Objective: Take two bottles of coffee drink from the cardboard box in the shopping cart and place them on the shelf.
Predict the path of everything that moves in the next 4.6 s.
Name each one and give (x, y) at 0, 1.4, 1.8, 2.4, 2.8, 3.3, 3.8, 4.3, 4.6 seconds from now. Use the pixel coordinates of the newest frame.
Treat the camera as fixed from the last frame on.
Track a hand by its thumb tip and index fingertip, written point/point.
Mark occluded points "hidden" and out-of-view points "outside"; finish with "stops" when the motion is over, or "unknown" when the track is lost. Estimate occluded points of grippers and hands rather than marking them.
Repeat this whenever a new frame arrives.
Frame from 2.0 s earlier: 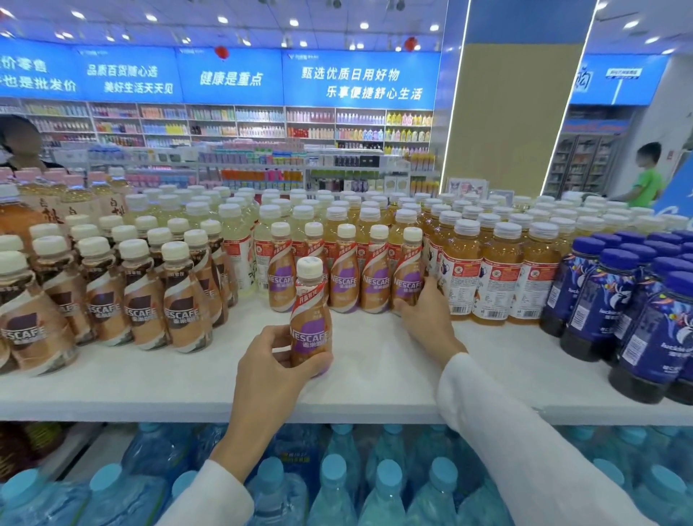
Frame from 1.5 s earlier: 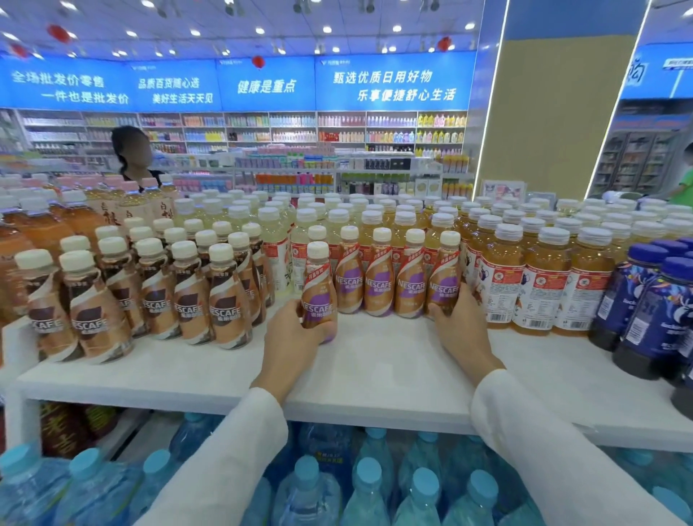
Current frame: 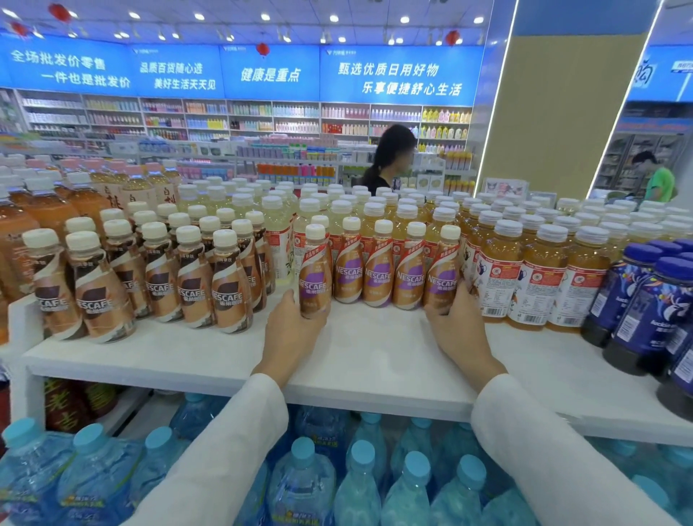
left hand: (328, 307)/(301, 290) outside outside outside outside outside unknown
right hand: (425, 301)/(449, 276) outside outside outside outside outside outside unknown

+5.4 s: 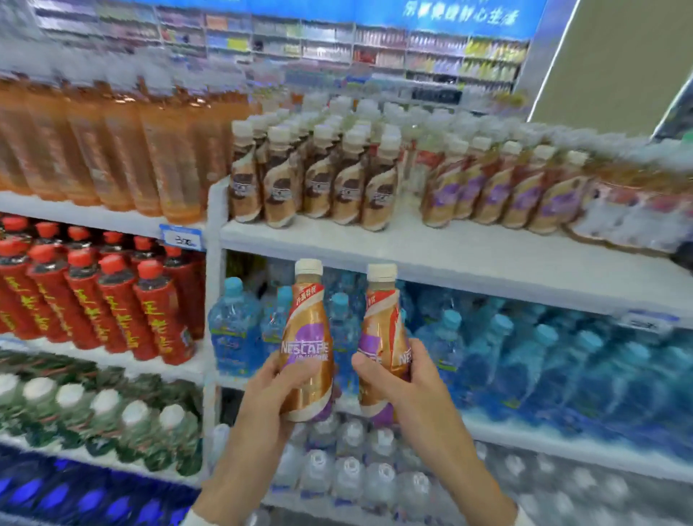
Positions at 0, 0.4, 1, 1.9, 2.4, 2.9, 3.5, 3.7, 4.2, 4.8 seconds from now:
purple-label Nescafe coffee bottle: (306, 342) (500, 263) (509, 220) (505, 212) (485, 186) (484, 183) (488, 184) (490, 190) (490, 190) hidden
purple-label Nescafe coffee bottle: (382, 342) (554, 269) (555, 228) (538, 221) (509, 194) (507, 193) (512, 192) (513, 197) (513, 197) hidden
left hand: (319, 381)/(321, 357) (507, 290)/(494, 280) (513, 246)/(502, 224) (508, 248)/(480, 221) (484, 217)/(463, 201) (482, 214)/(462, 200) (487, 216)/(462, 204) (473, 232)/(451, 221) (346, 387)/(335, 370) outside
right hand: (357, 356)/(370, 347) (543, 273)/(547, 271) (540, 238)/(549, 225) (520, 249)/(543, 231) (496, 221)/(512, 207) (494, 219)/(511, 206) (499, 230)/(514, 214) (523, 250)/(527, 237) (456, 359)/(451, 346) outside

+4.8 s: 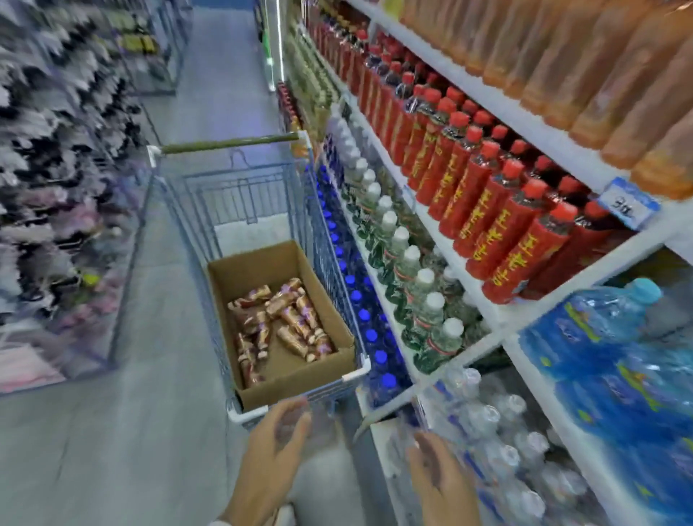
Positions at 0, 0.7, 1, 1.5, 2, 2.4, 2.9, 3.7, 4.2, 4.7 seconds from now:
purple-label Nescafe coffee bottle: (293, 343) (293, 343) (293, 343) (295, 348) (261, 319) (222, 346) (228, 325) (236, 317) (260, 269) (332, 283)
purple-label Nescafe coffee bottle: (297, 322) (297, 322) (297, 322) (297, 322) (297, 322) (290, 317) (292, 319) (287, 316) (307, 280) (379, 317)
left hand: (308, 421)/(311, 409) (263, 338)/(264, 333) (287, 321)/(284, 319) (287, 347)/(294, 335) (273, 322)/(262, 328) (243, 335)/(228, 349) (243, 322)/(231, 326) (249, 313)/(239, 319) (280, 268)/(268, 277) (353, 297)/(346, 302)
right hand: (401, 443)/(404, 432) (323, 336)/(323, 335) (327, 314)/(326, 313) (324, 326)/(324, 326) (307, 307)/(307, 309) (284, 294)/(287, 321) (277, 310)/(289, 319) (273, 302)/(275, 308) (294, 278)/(296, 273) (362, 322)/(377, 308)

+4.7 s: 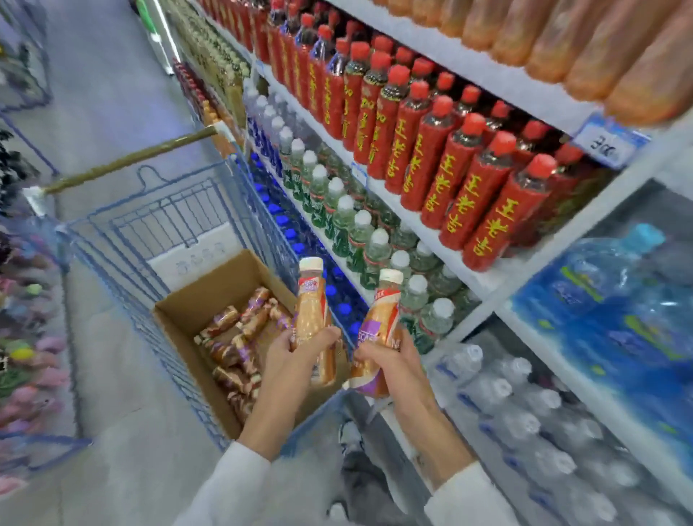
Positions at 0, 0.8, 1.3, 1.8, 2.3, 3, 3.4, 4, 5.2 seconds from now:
purple-label Nescafe coffee bottle: (314, 320) outside hidden hidden hidden hidden hidden hidden hidden
purple-label Nescafe coffee bottle: (376, 334) outside hidden hidden hidden hidden hidden hidden hidden
left hand: (343, 330)/(335, 332) outside unknown
right hand: (361, 356)/(372, 329) outside unknown

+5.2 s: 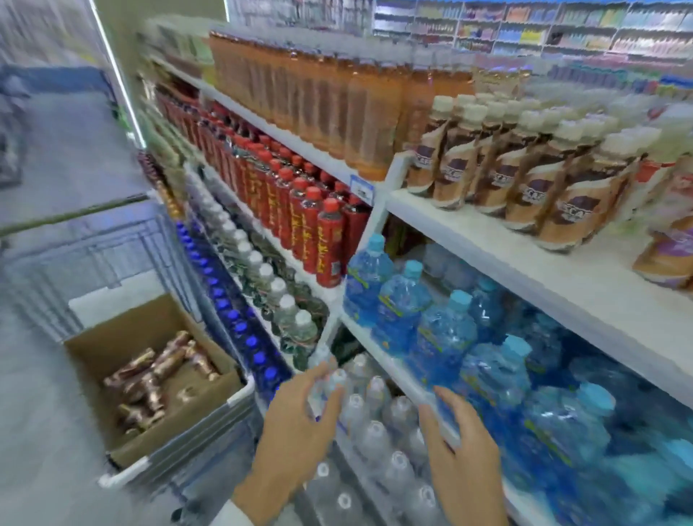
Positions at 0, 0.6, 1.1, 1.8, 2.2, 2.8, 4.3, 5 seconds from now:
purple-label Nescafe coffee bottle: hidden (117, 384) (117, 384) (115, 386) (96, 366) (59, 402) (120, 272) (294, 302)
purple-label Nescafe coffee bottle: hidden (169, 361) (169, 361) (169, 361) (169, 361) (170, 359) (181, 285) (364, 345)
left hand: (334, 384)/(325, 369) (126, 419)/(121, 414) (114, 373)/(111, 379) (132, 376)/(107, 398) (104, 359)/(98, 370) (65, 391)/(53, 399) (129, 284)/(125, 272) (296, 331)/(311, 298)
right hand: (408, 403)/(417, 389) (210, 416)/(211, 401) (180, 361)/(186, 358) (157, 362)/(160, 353) (133, 351)/(136, 350) (153, 381)/(131, 391) (143, 265)/(157, 275) (329, 317)/(338, 328)

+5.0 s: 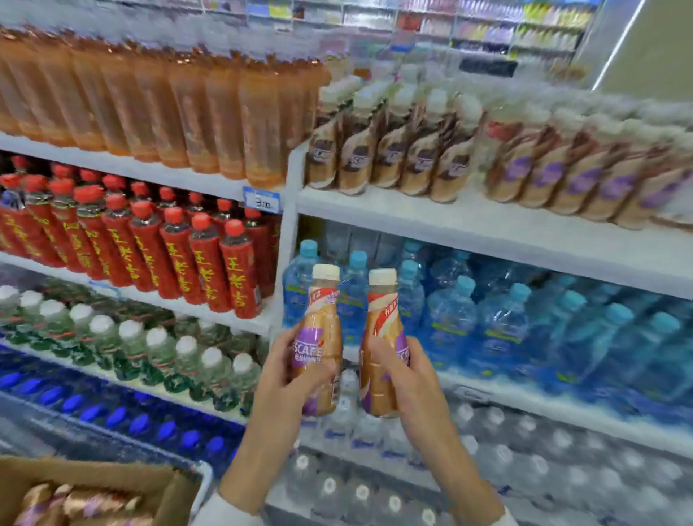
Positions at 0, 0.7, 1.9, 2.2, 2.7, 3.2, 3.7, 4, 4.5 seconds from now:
purple-label Nescafe coffee bottle: (317, 342) outside (655, 191) (642, 190) (559, 163) (553, 160) (553, 159) (555, 160) (585, 166)
purple-label Nescafe coffee bottle: (383, 343) outside (672, 204) (660, 204) (573, 175) (570, 171) (571, 170) (576, 170) (618, 172)
left hand: (344, 367)/(326, 328) (665, 284)/(630, 246) (629, 239)/(601, 201) (617, 231)/(584, 196) (539, 203)/(516, 177) (534, 202)/(512, 175) (536, 199)/(511, 174) (542, 200)/(511, 174) (512, 266)/(484, 248)
right hand: (377, 336)/(377, 341) outside (642, 240)/(671, 212) (629, 239)/(651, 218) (552, 204)/(572, 187) (546, 202)/(568, 185) (547, 199)/(570, 182) (548, 208)/(566, 192) (568, 261)/(566, 242)

